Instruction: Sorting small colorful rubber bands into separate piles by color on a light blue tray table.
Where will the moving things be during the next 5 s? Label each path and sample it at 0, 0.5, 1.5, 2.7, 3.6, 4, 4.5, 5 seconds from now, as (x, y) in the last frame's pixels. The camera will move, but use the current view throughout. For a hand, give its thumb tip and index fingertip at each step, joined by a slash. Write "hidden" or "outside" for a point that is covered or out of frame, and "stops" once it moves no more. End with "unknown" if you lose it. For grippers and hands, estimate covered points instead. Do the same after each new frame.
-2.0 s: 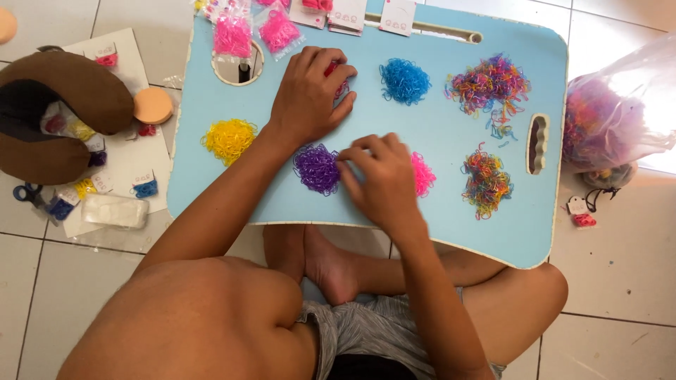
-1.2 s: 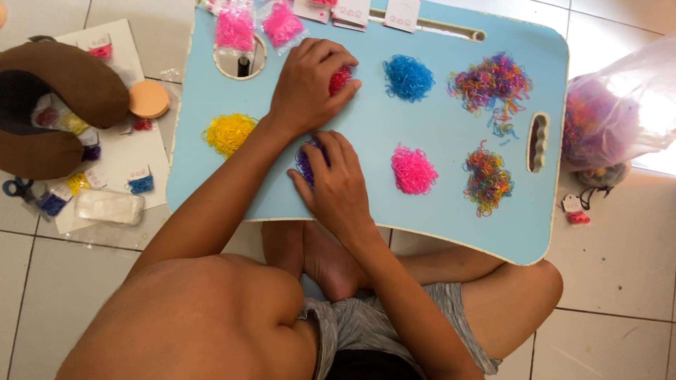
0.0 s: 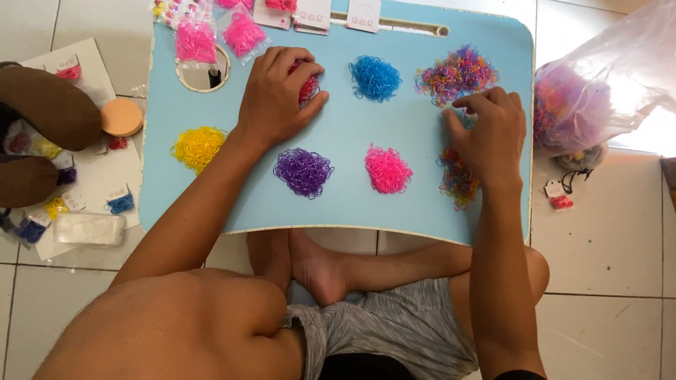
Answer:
left hand: (325, 90)/(319, 69) (368, 119)/(374, 94) (217, 131)/(216, 130) (229, 157)/(225, 139) (365, 179)/(372, 166) (291, 76)/(294, 70) (317, 129)/(323, 109) (324, 177)/(327, 154)
right hand: (449, 112)/(458, 106) (414, 129)/(420, 127) (403, 168)/(403, 163) (456, 145)/(455, 133) (372, 172)/(374, 173) (384, 180)/(393, 169) (491, 151)/(490, 138) (473, 147)/(478, 142)

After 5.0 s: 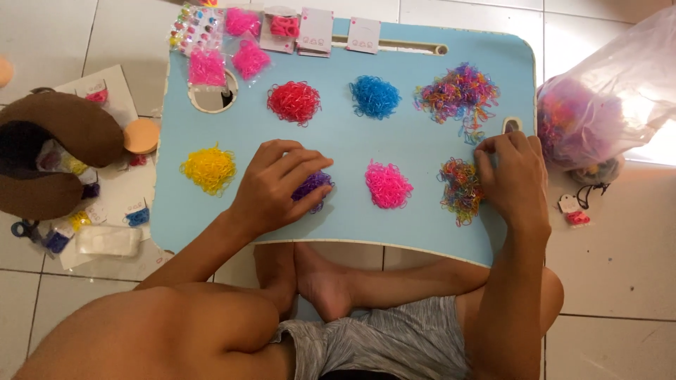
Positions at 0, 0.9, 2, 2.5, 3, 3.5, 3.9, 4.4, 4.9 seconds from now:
right hand: (480, 154)/(485, 149) (483, 140)/(481, 127) (464, 178)/(467, 175) (476, 196)/(471, 195) (481, 202)/(475, 201) (425, 187)/(467, 150) (438, 176)/(447, 159) (437, 179)/(440, 169) (507, 103)/(511, 85)

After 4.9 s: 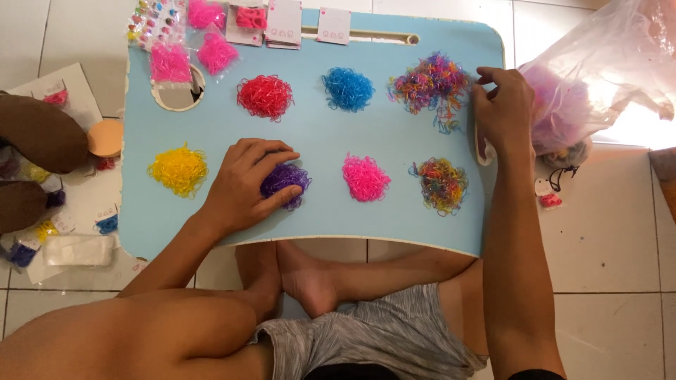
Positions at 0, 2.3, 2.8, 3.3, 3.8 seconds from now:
right hand: (478, 90)/(481, 72) (328, 183)/(334, 164) (348, 171)/(349, 161) (430, 161)/(429, 156) (429, 151)/(427, 158)

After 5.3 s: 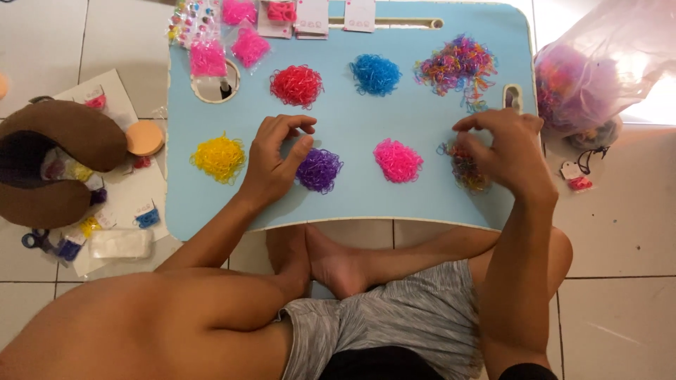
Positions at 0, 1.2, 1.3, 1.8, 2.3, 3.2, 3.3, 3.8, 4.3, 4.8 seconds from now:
right hand: (464, 140)/(460, 132) (455, 86)/(460, 79) (450, 88)/(455, 81) (455, 85)/(456, 83) (470, 103)/(470, 96) (475, 102)/(473, 93) (474, 105)/(473, 94) (478, 108)/(472, 93) (469, 102)/(469, 100) (467, 106)/(466, 99)

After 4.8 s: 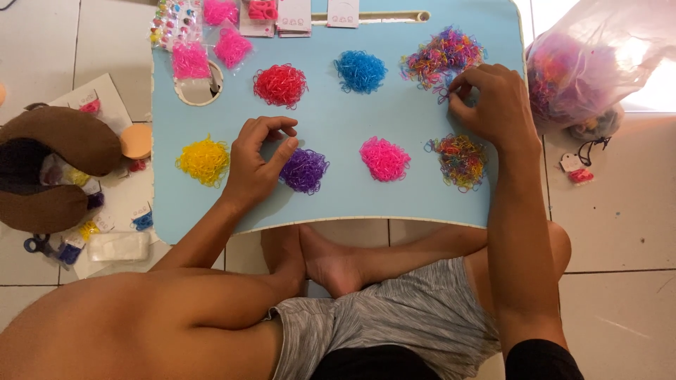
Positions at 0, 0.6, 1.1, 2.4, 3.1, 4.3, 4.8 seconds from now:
left hand: (295, 143)/(294, 126) (293, 143)/(293, 127) (293, 144)/(293, 129) (282, 149)/(286, 158) (282, 150)/(288, 159) (296, 165)/(295, 157) (296, 165)/(299, 152)
right hand: (456, 98)/(455, 91) (458, 94)/(458, 89) (452, 86)/(454, 83) (310, 143)/(307, 149) (297, 152)/(292, 155) (514, 318)/(515, 305) unknown

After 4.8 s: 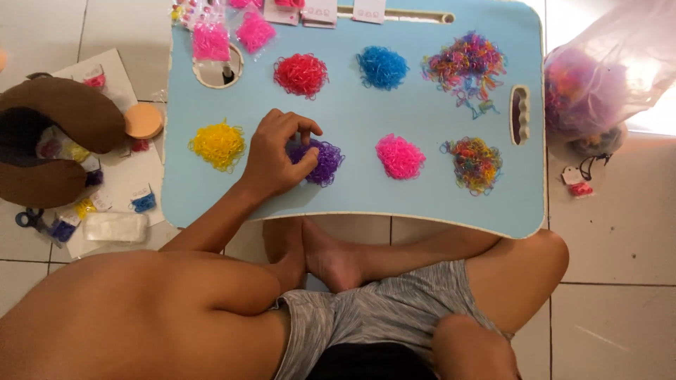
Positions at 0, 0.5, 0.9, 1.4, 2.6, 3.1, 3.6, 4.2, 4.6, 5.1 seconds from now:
left hand: (315, 149)/(319, 137) (317, 152)/(318, 129) (332, 179)/(339, 151) (336, 175)/(335, 146) (315, 144)/(316, 150) (227, 117)/(224, 112) (206, 137)/(205, 134) (234, 84)/(233, 63) (339, 115)/(335, 93) (364, 151)/(365, 135)

